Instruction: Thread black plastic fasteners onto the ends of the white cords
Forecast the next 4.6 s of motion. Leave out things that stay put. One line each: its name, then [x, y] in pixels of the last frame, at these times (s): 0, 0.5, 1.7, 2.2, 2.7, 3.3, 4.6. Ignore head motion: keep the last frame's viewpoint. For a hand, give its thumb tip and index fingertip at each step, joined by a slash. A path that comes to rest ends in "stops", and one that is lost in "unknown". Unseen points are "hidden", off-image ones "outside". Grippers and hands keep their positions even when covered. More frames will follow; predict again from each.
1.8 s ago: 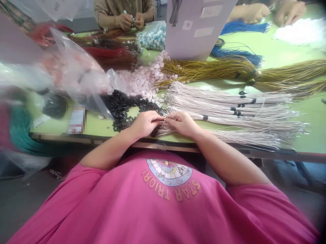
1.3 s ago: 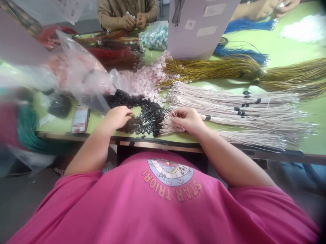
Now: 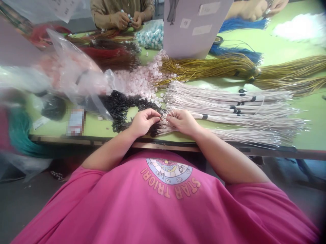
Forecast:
right hand: [168, 118]/[173, 124] [168, 118]/[167, 120] [168, 120]/[169, 124] [167, 118]/[171, 125] [168, 119]/[171, 125] [166, 118]/[165, 122] [168, 120]/[169, 122]

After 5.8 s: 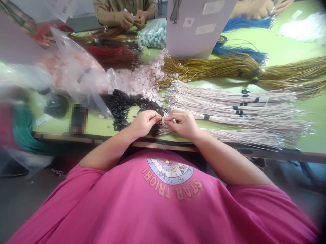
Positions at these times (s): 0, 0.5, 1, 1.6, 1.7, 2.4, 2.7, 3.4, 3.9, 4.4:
left hand: [161, 117]/[160, 120] [135, 118]/[136, 117] [157, 120]/[157, 119] [163, 123]/[161, 119] [163, 123]/[161, 120] [164, 124]/[163, 122] [164, 126]/[164, 125] [140, 114]/[140, 113] [152, 119]/[152, 117] [159, 118]/[160, 117]

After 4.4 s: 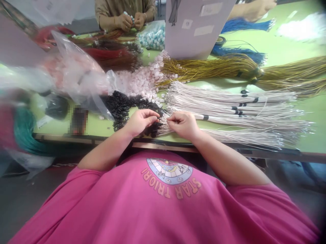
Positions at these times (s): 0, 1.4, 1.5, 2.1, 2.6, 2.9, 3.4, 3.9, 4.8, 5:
left hand: [158, 119]/[159, 117] [162, 123]/[163, 121] [161, 123]/[162, 121] [127, 110]/[125, 109] [156, 121]/[157, 118] [162, 123]/[160, 120] [163, 122]/[160, 119] [164, 125]/[163, 123] [131, 114]/[131, 114] [148, 121]/[148, 119]

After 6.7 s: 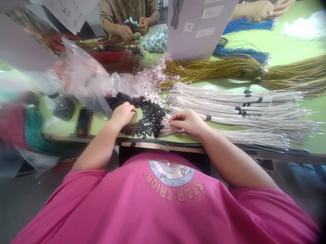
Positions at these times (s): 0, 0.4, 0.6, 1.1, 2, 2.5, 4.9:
white cord bundle with black fasteners: [218, 136] [218, 136] [218, 135] [219, 135] [208, 132] [221, 121] outside
left hand: [134, 112]/[136, 112] [160, 122]/[163, 122] [161, 120]/[163, 120] [164, 122]/[166, 122] [146, 133]/[145, 117] [145, 129]/[143, 114] [146, 124]/[148, 122]
right hand: [171, 124]/[170, 124] [172, 124]/[170, 126] [173, 124]/[171, 127] [173, 124]/[171, 128] [200, 133]/[202, 131] [210, 124]/[215, 127] outside

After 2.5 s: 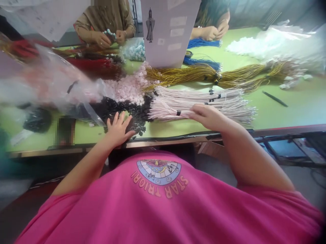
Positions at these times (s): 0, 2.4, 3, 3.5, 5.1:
white cord bundle with black fasteners: [195, 114] [306, 104] [305, 114] stops
white cord bundle with black band: [200, 114] [200, 114] [202, 119] [241, 62] [192, 67]
left hand: [134, 130]/[130, 116] [134, 126]/[136, 124] [128, 132]/[128, 123] [130, 134]/[131, 122] [174, 108]/[174, 108]
right hand: [187, 117]/[191, 119] [288, 87]/[296, 84] [202, 119]/[202, 119] [230, 71]/[241, 64] [211, 88]/[209, 87]

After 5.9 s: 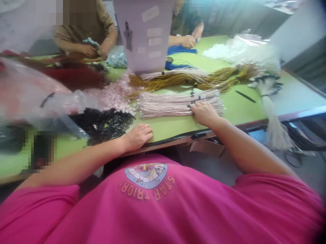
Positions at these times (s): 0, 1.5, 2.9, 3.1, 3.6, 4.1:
white cord bundle with black band: [179, 112] [183, 102] [164, 65] [162, 68] stops
white cord bundle with black band: [178, 103] [178, 103] [178, 103] [178, 103] [181, 101] [191, 90]
left hand: [149, 138]/[152, 137] [169, 112]/[179, 105] [165, 72]/[160, 64] [174, 93]/[173, 90] [166, 109]/[171, 98] [159, 113]/[165, 110]
right hand: [196, 114]/[193, 112] [200, 114]/[198, 112] [194, 110]/[192, 110] [201, 109]/[195, 106] [198, 102]/[192, 100] [198, 88]/[195, 87]

